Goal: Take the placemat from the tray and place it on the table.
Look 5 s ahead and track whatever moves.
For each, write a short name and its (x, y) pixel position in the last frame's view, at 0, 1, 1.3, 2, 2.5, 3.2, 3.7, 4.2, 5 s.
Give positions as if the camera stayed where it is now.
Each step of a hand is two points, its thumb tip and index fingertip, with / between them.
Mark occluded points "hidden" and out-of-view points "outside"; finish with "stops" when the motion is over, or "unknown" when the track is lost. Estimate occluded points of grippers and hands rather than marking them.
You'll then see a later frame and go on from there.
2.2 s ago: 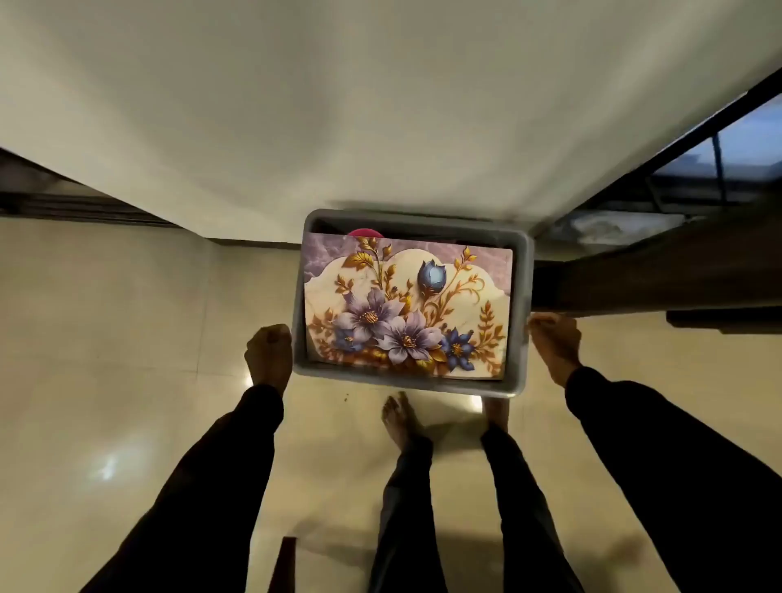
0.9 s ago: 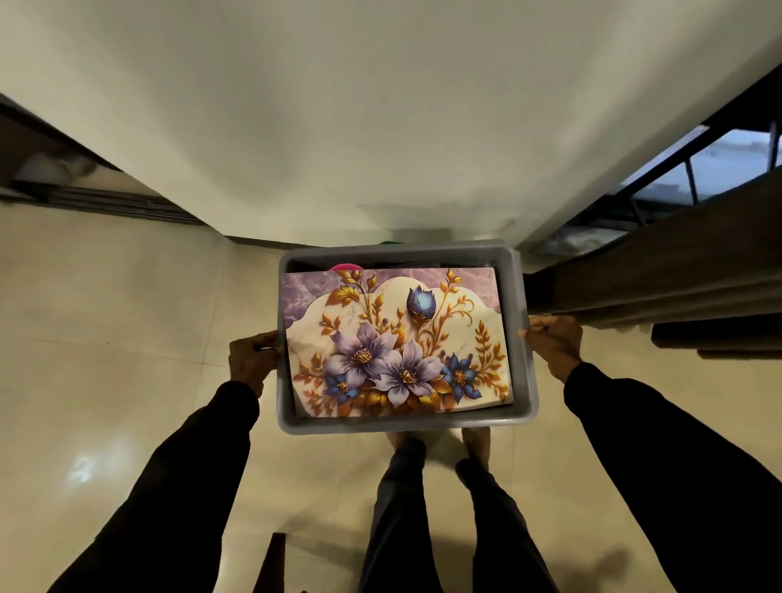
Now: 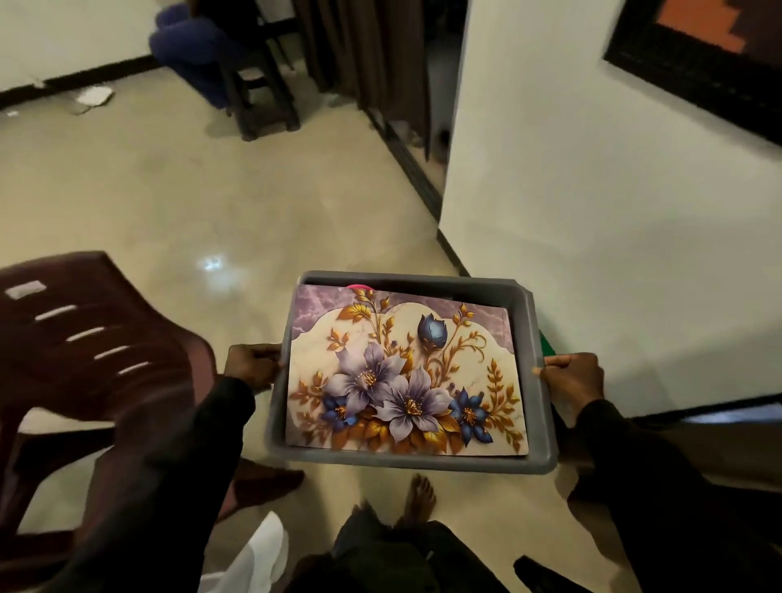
gray plastic tray: (412, 370) outside outside outside outside outside outside stops
floral placemat: (403, 373) outside outside outside outside outside outside outside outside
left hand: (278, 372)/(282, 361) outside outside outside outside outside outside outside outside
right hand: (531, 369)/(540, 365) (213, 469)/(208, 453) outside outside outside outside outside outside outside

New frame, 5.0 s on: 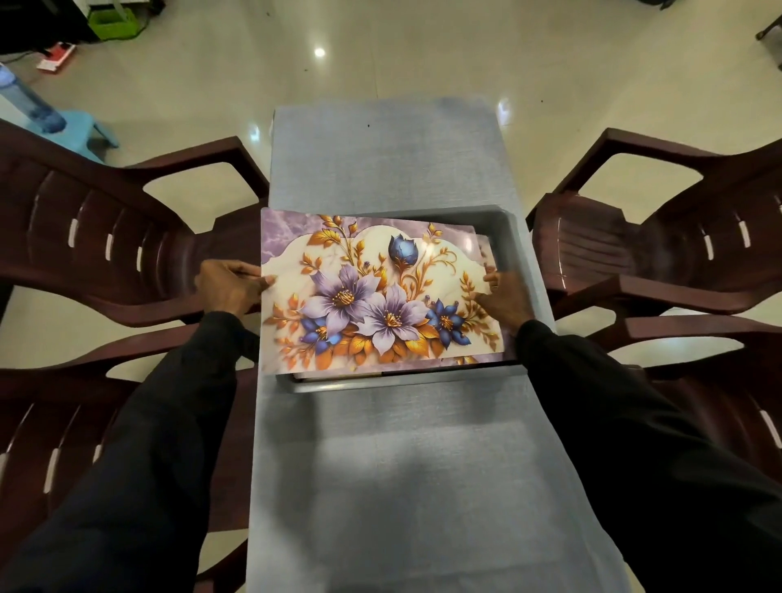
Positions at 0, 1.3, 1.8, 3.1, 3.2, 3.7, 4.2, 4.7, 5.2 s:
floral placemat: (378, 292) (428, 468) (440, 540) (452, 528) (453, 520) (469, 497) (489, 499) (507, 493) (509, 495)
left hand: (274, 279)/(263, 279) (286, 501)/(276, 497) (313, 584)/(301, 589) outside/(425, 553) outside/(430, 551) outside/(462, 555) outside outside outside
right hand: (476, 296)/(484, 289) (560, 456)/(571, 447) (572, 539)/(581, 533) (494, 533)/(500, 463) (498, 519)/(490, 458) outside/(515, 565) outside/(557, 574) outside outside

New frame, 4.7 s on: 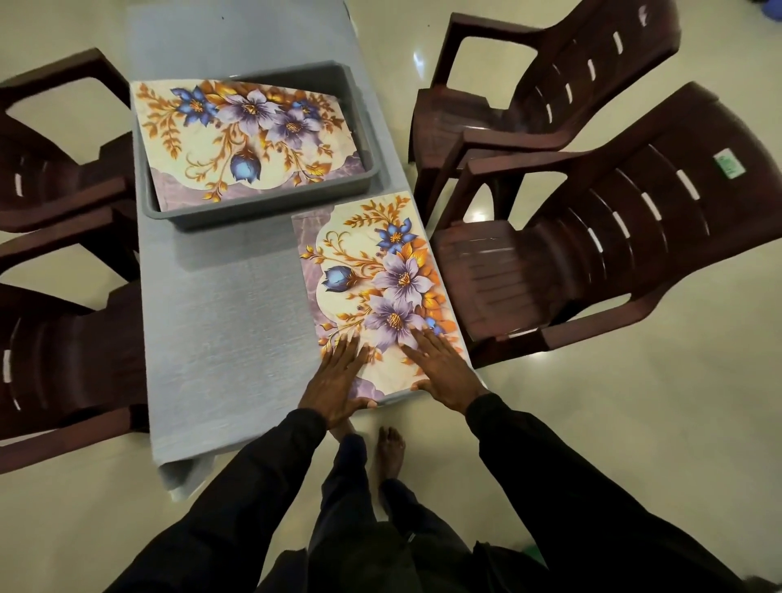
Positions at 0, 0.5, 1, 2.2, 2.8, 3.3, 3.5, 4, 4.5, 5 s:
floral placemat: (247, 143) (247, 143) (247, 143) (247, 143) (250, 141) (257, 148) (246, 150) (200, 171) (201, 201) (249, 266)
left hand: (377, 399)/(365, 346) (380, 399)/(363, 343) (380, 398)/(363, 343) (292, 301)/(282, 279) (146, 162)/(145, 161) (160, 140)/(145, 140) (145, 141)/(131, 140) (83, 177)/(72, 179) (78, 221)/(70, 225) (131, 291)/(124, 290)
right hand: (414, 386)/(404, 343) (415, 383)/(405, 340) (414, 384)/(406, 342) (366, 288)/(364, 273) (296, 163)/(292, 166) (298, 155)/(303, 153) (300, 155)/(307, 151) (290, 141)/(300, 148) (282, 151)/(294, 154) (338, 233)/(350, 226)

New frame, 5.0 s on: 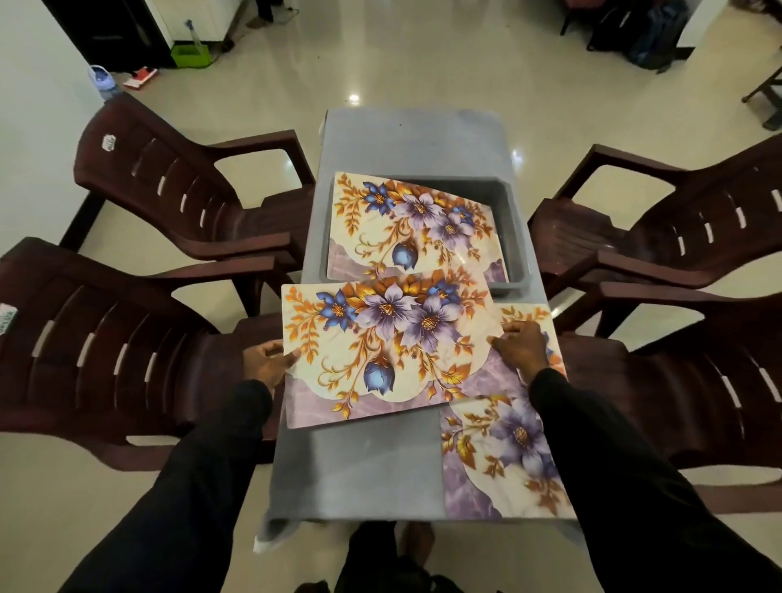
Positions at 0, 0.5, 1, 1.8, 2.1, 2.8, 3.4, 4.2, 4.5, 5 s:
floral placemat: (390, 346) (408, 406) (405, 407) (365, 425) (367, 413) (355, 395) stops
left hand: (302, 352)/(292, 347) (322, 415)/(312, 408) (342, 428)/(322, 403) (342, 464)/(340, 403) (348, 464)/(334, 408) (313, 514)/(315, 451) (309, 525)/(311, 456) stops
right hand: (488, 341)/(499, 336) (509, 420)/(521, 413) (465, 419)/(480, 392) (413, 420)/(394, 368) (374, 438)/(379, 393) (354, 486)/(365, 429) (362, 528)/(361, 453) stops

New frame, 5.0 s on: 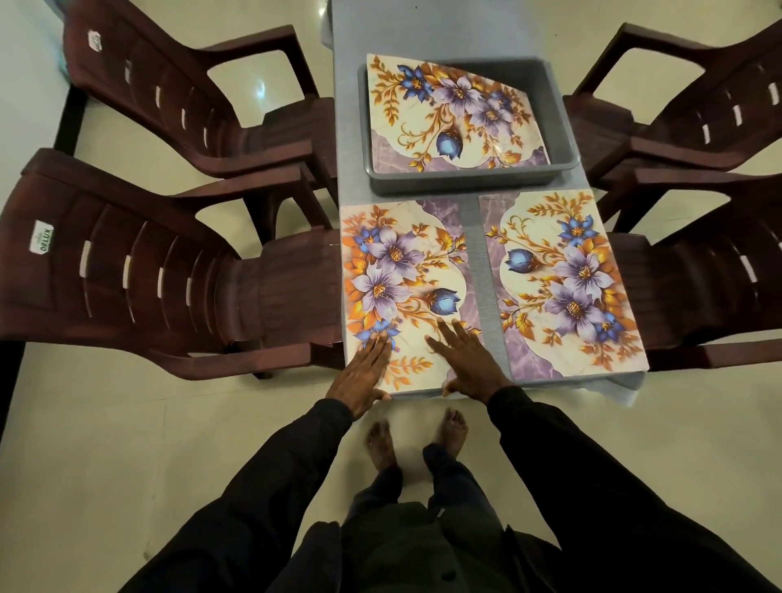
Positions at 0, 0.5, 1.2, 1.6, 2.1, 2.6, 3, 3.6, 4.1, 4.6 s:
floral placemat: (456, 117) (456, 117) (456, 117) (456, 117) (456, 117) (459, 122) (448, 133) (422, 141) (404, 163) (391, 182)
left hand: (392, 393)/(387, 339) (392, 397)/(387, 341) (389, 394)/(388, 340) (391, 389)/(389, 334) (383, 265)/(382, 267) (382, 139)/(376, 140) (389, 126)/(373, 122) (355, 139)/(349, 136) (333, 172)/(323, 172) (312, 186)/(305, 189)
right hand: (441, 393)/(430, 333) (443, 394)/(435, 335) (442, 394)/(434, 335) (439, 393)/(436, 332) (476, 264)/(470, 261) (520, 158)/(510, 164) (538, 141)/(531, 141) (531, 131)/(532, 130) (504, 117)/(505, 127) (478, 133)/(488, 130)

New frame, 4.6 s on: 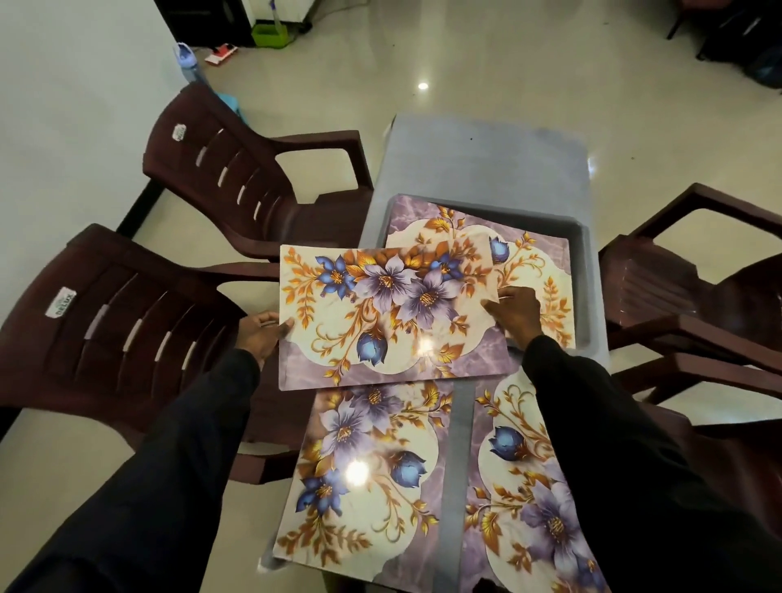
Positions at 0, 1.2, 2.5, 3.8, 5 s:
floral placemat: (391, 315) outside outside (122, 54) (315, 20)
left hand: (295, 322)/(290, 321) outside outside (62, 36)/(68, 42) outside
right hand: (481, 302)/(496, 298) (87, 396)/(103, 385) outside/(17, 210) (144, 38)/(152, 44) (317, 32)/(322, 42)

